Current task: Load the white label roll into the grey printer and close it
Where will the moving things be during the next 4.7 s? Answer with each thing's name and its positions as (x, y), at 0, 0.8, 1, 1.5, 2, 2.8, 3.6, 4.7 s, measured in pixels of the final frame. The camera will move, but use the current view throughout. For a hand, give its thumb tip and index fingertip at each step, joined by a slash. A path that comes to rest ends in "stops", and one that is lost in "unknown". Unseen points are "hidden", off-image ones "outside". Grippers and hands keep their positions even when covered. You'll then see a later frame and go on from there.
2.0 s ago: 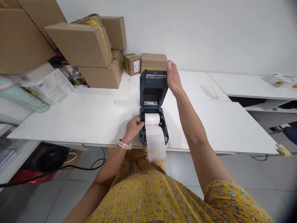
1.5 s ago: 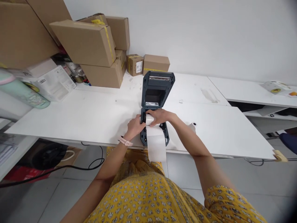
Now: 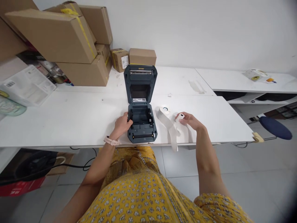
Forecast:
thin white label roll: (180, 117) (140, 121) (139, 122) (139, 122) (138, 123) (138, 124) (140, 124) (141, 123)
left hand: (129, 121)/(129, 114) (131, 120)/(130, 113) (131, 120)/(130, 113) (131, 121)/(130, 113) (131, 120)/(131, 114) (132, 120)/(131, 113) (135, 119)/(131, 113) (141, 139)/(128, 125)
right hand: (179, 121)/(177, 117) (137, 123)/(134, 120) (139, 121)/(134, 120) (139, 130)/(137, 126) (141, 131)/(135, 129) (137, 138)/(133, 133) (139, 139)/(136, 135) unknown

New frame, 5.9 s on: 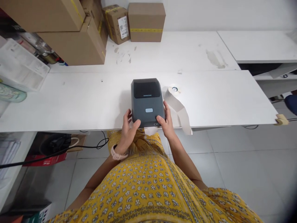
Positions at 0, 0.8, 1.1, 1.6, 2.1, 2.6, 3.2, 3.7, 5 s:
grey label printer: (148, 103) (148, 106) (146, 104) (148, 100) (145, 88) (146, 86) stops
thin white label roll: (146, 107) (146, 107) (146, 107) (146, 107) (146, 107) (146, 105) (244, 87) (202, 97) (182, 107)
left hand: (138, 122)/(132, 113) (156, 133)/(158, 137) (136, 133)/(139, 134) (124, 107)/(127, 101) (136, 105)/(132, 97) (137, 103)/(132, 96) (133, 104)/(130, 91) (133, 103)/(132, 92) (133, 103)/(128, 90)
right hand: (157, 116)/(164, 101) (157, 117)/(161, 103) (148, 118)/(147, 113) (172, 108)/(171, 90) (159, 35)/(164, 21) (143, 102)/(141, 104) (241, 92)/(233, 76) (199, 94)/(207, 94) (177, 98)/(172, 84)

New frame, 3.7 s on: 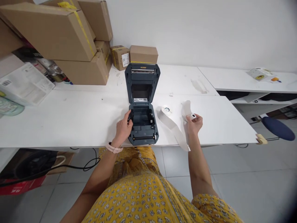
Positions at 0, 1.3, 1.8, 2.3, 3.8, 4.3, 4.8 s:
grey label printer: (142, 105) (142, 105) (143, 105) (142, 105) (143, 105) (142, 105) (143, 122)
large white label roll: (166, 112) (167, 111) (155, 108) (139, 116) (141, 117) stops
thin white label roll: (191, 117) (176, 118) stops
left hand: (130, 120)/(130, 110) (130, 120)/(127, 108) (130, 120)/(126, 109) (130, 121)/(126, 109) (135, 125)/(127, 115) (138, 133)/(128, 121) (130, 133)/(123, 123)
right hand: (189, 114)/(195, 115) (170, 117)/(165, 105) (155, 116)/(151, 101) (137, 126)/(135, 114) (139, 149)/(136, 135) (166, 61)/(152, 60) (152, 131)/(159, 116)

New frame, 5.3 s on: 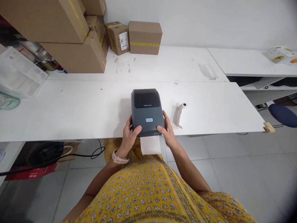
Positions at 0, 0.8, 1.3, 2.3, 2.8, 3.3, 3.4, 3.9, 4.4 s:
grey label printer: (148, 113) (148, 114) (147, 113) (148, 111) (146, 95) (146, 94) (147, 95) stops
large white label roll: (145, 108) (145, 108) (145, 108) (145, 108) (145, 108) (144, 106) (145, 106) (164, 101) (168, 94)
left hand: (140, 124)/(135, 113) (152, 144)/(152, 145) (128, 131)/(130, 129) (123, 113)/(129, 102) (136, 113)/(131, 105) (135, 113)/(132, 105) (135, 113)/(133, 105) (132, 113)/(133, 106) (132, 112)/(133, 104)
right hand: (157, 125)/(163, 110) (158, 125)/(163, 111) (148, 127)/(147, 122) (174, 111)/(167, 90) (161, 39)/(160, 33) (141, 111)/(138, 99) (141, 114)/(134, 99) (166, 109)/(155, 80) (167, 97)/(166, 80)

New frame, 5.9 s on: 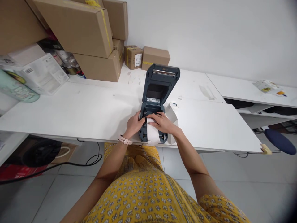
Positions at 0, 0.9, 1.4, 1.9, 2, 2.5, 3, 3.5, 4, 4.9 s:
grey label printer: (156, 105) (156, 104) (156, 104) (156, 104) (156, 104) (156, 104) (157, 106) (155, 121) stops
left hand: (143, 118)/(142, 111) (144, 118)/(142, 112) (145, 117)/(142, 111) (146, 117)/(142, 112) (146, 117)/(142, 112) (148, 117)/(142, 111) (154, 134)/(140, 116) (142, 131)/(132, 120) (151, 130)/(143, 118) (155, 146)/(154, 154)
right hand: (150, 123)/(146, 119) (150, 136)/(146, 130) (150, 136)/(145, 129) (150, 136)/(146, 130) (150, 136)/(147, 131) (152, 137)/(149, 132) (190, 73)/(182, 68) (169, 124)/(166, 120) (162, 130)/(169, 120) (160, 133)/(159, 126)

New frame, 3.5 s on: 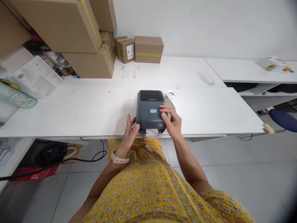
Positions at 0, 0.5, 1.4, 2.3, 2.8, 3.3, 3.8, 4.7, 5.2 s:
grey label printer: (151, 111) (152, 111) (152, 111) (153, 107) (151, 98) stops
thin white label roll: (150, 113) (150, 113) (150, 113) (150, 113) (150, 113) (150, 113) (152, 113) (187, 106) (186, 106)
left hand: (139, 123)/(129, 113) (147, 121)/(140, 111) (153, 136)/(153, 144) (132, 112)/(135, 108) (143, 111)/(138, 104) (142, 110)/(139, 104) (138, 111)/(139, 106) (138, 110)/(137, 103) (139, 110)/(139, 103)
right hand: (164, 112)/(161, 109) (159, 120)/(166, 110) (157, 122)/(155, 116) (175, 112)/(176, 97) (168, 60)/(172, 43) (152, 95)/(149, 95) (153, 114)/(145, 110) (187, 109)/(185, 106) (174, 101)/(171, 91)

